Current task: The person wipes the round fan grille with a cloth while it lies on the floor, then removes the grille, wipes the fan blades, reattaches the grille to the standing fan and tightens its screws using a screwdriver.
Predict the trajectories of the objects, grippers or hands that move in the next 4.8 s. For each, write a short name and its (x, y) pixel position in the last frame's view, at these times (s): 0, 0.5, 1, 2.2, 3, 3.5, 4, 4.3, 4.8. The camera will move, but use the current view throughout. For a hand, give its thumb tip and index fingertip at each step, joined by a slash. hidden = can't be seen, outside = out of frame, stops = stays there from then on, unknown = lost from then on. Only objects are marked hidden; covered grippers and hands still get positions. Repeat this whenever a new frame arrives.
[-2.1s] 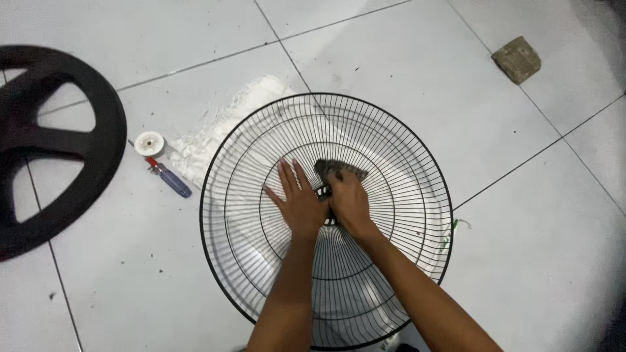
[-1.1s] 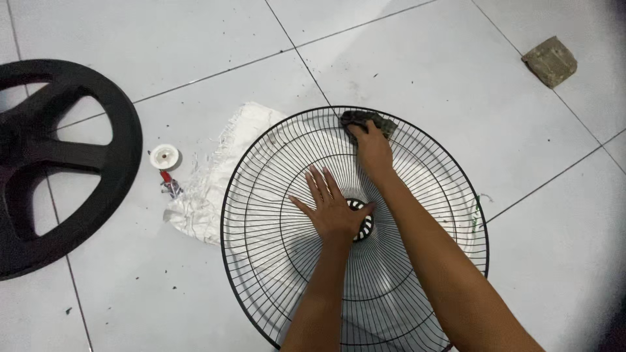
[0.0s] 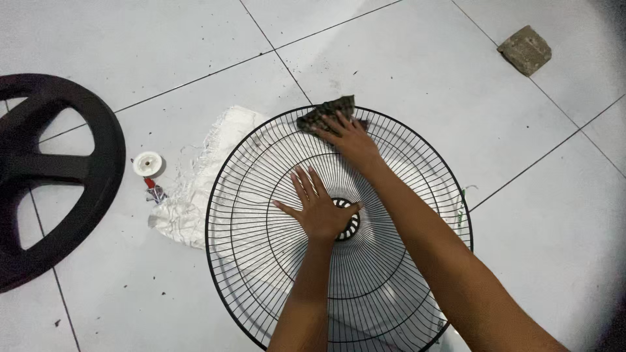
round black wire fan grille: (339, 225) (338, 227) (331, 207) (340, 179) (347, 139) (355, 33) (360, 116) (349, 166) (332, 182)
dark checked cloth: (328, 114) (365, 166) (355, 162) (417, 136) (450, 152) (475, 93) (473, 121) (450, 170) (433, 202)
left hand: (362, 207)/(307, 170) (356, 196)/(311, 169) (350, 186)/(312, 149) (250, 156)/(225, 137) (217, 140)/(218, 130) (163, 66)/(150, 43) (175, 103)/(176, 94) (208, 139)/(205, 127) (197, 161)/(215, 161)
right hand: (341, 139)/(314, 123) (359, 190)/(350, 169) (346, 187)/(338, 163) (448, 116)/(431, 121) (481, 117)/(482, 132) (551, 50)/(512, 70) (506, 105)/(477, 96) (481, 149)/(459, 145) (447, 174)/(441, 174)

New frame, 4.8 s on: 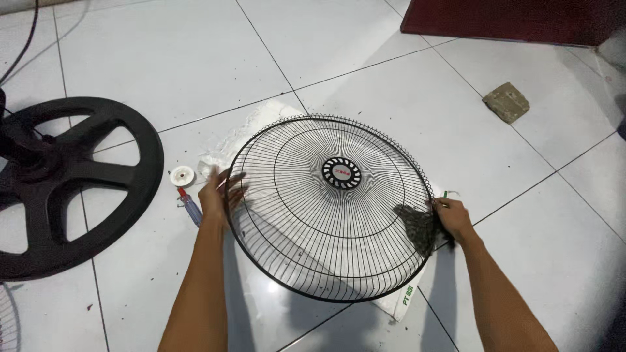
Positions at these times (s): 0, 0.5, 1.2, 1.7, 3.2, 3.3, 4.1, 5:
dark checked cloth: (422, 226) (453, 214) (346, 104) (277, 116) (306, 130) (312, 141) (314, 150) (313, 114)
left hand: (221, 174)/(235, 176) (245, 178)/(234, 182) (322, 177)/(279, 162) (328, 166)/(281, 147) (324, 171)/(281, 151) (320, 173)/(278, 149) (326, 180)/(278, 155) (342, 177)/(295, 147)
right hand: (434, 201)/(429, 201) (463, 178)/(469, 180) (344, 111)/(345, 98) (282, 121)/(276, 111) (303, 148)/(300, 139) (312, 158)/(305, 150) (319, 172)/(309, 162) (311, 120)/(309, 118)

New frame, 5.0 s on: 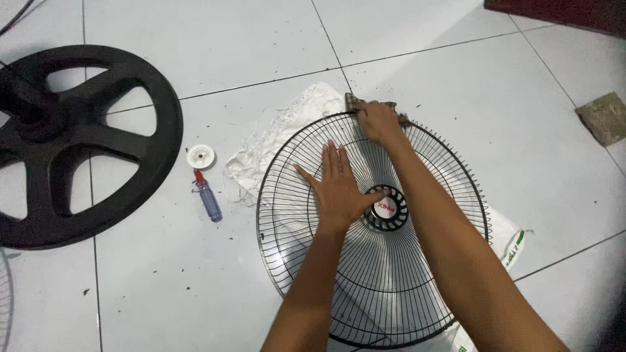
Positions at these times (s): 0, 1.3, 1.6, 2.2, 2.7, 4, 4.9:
round black wire fan grille: (375, 223) (374, 226) (370, 229) (371, 232) (373, 238) (364, 253) (370, 254)
dark checked cloth: (364, 106) (388, 112) (389, 129) (378, 184) (418, 115) (435, 150) (420, 161)
left hand: (390, 194)/(337, 147) (388, 198)/(336, 152) (385, 199)/(337, 149) (390, 204)/(335, 154) (403, 206)/(367, 151) (384, 239)/(378, 169) (403, 241)/(377, 172)
right hand: (360, 113)/(357, 109) (371, 119)/(373, 111) (374, 147)/(376, 134) (398, 177)/(390, 181) (438, 101)/(434, 100) (451, 160)/(439, 153) (409, 174)/(401, 159)

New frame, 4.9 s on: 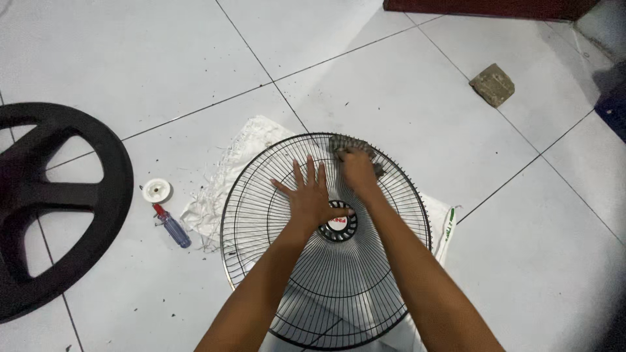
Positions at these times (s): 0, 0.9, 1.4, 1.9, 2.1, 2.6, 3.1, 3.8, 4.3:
round black wire fan grille: (328, 237) (328, 237) (327, 238) (328, 238) (328, 239) (328, 240) (328, 238) (328, 224) (325, 224)
dark checked cloth: (352, 149) (348, 134) (354, 165) (353, 171) (342, 145) (342, 197) (386, 152) (361, 133) (345, 187)
left hand: (351, 218)/(319, 165) (357, 231)/(328, 170) (354, 228)/(327, 171) (357, 229)/(325, 170) (357, 231)/(325, 169) (350, 220)/(324, 166) (352, 245)/(353, 186) (359, 220)/(334, 165) (351, 216)/(323, 165)
right hand: (346, 161)/(337, 150) (349, 141)/(350, 132) (347, 189)/(342, 172) (372, 158)/(363, 164) (349, 161)/(342, 152) (347, 206)/(349, 208) (383, 160)/(386, 160) (345, 156)/(349, 133) (353, 183)/(341, 183)

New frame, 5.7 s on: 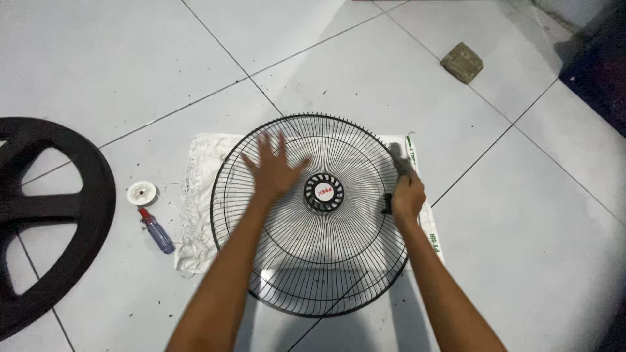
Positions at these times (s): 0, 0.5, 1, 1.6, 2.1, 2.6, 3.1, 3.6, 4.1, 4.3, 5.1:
round black wire fan grille: (316, 210) (311, 201) (318, 201) (319, 198) (318, 203) (318, 202) (316, 205) (316, 205) (315, 203) (314, 205) (320, 206)
dark checked cloth: (400, 169) (380, 138) (351, 111) (335, 109) (321, 160) (311, 130) (324, 172) (360, 126) (354, 136) (341, 158) (407, 172)
left hand: (312, 158)/(278, 131) (280, 172)/(242, 150) (285, 211)/(242, 188) (343, 204)/(303, 158) (340, 204)/(301, 157) (338, 207)/(294, 159) (330, 199)/(293, 155) (349, 210)/(315, 155) (351, 207)/(316, 154) (343, 198)/(315, 154) (267, 149)/(235, 140)
right hand: (406, 174)/(408, 168) (379, 149)/(383, 142) (361, 118)/(359, 113) (331, 122)/(334, 112) (324, 165)/(326, 163) (301, 137)/(301, 128) (319, 179)/(319, 175) (370, 111)/(366, 110) (345, 146)/(347, 138) (333, 172)/(333, 159) (420, 164)/(422, 163)

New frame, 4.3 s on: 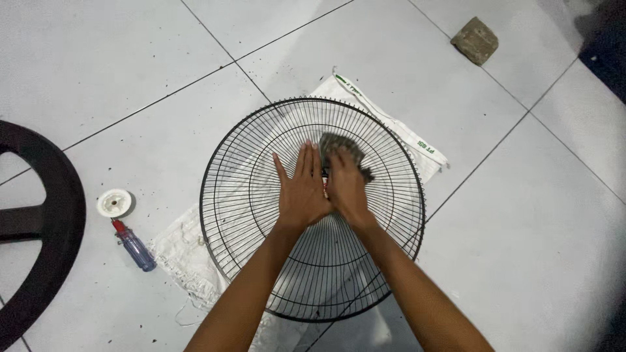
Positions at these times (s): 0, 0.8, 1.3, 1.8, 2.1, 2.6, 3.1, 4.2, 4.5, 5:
round black wire fan grille: (313, 205) (320, 204) (305, 195) (289, 197) (284, 200) stops
dark checked cloth: (341, 152) (414, 165) (383, 137) (337, 112) (348, 83) (325, 120) (332, 144) (312, 182) (304, 158) (299, 162)
left hand: (345, 196)/(313, 149) (258, 144)/(223, 134) (219, 152)/(192, 155) (239, 191)/(190, 179) (317, 209)/(279, 145) (317, 208)/(276, 148) (317, 208)/(275, 151) (308, 202)/(272, 143) (305, 200)/(273, 143) (281, 187)/(265, 143)
right hand: (334, 168)/(333, 153) (429, 156)/(431, 154) (390, 124)/(394, 120) (345, 101)/(343, 92) (357, 82)/(355, 74) (315, 136)/(318, 122) (348, 124)/(338, 129) (310, 190)/(295, 184) (303, 183)/(295, 168) (306, 184)/(296, 172)

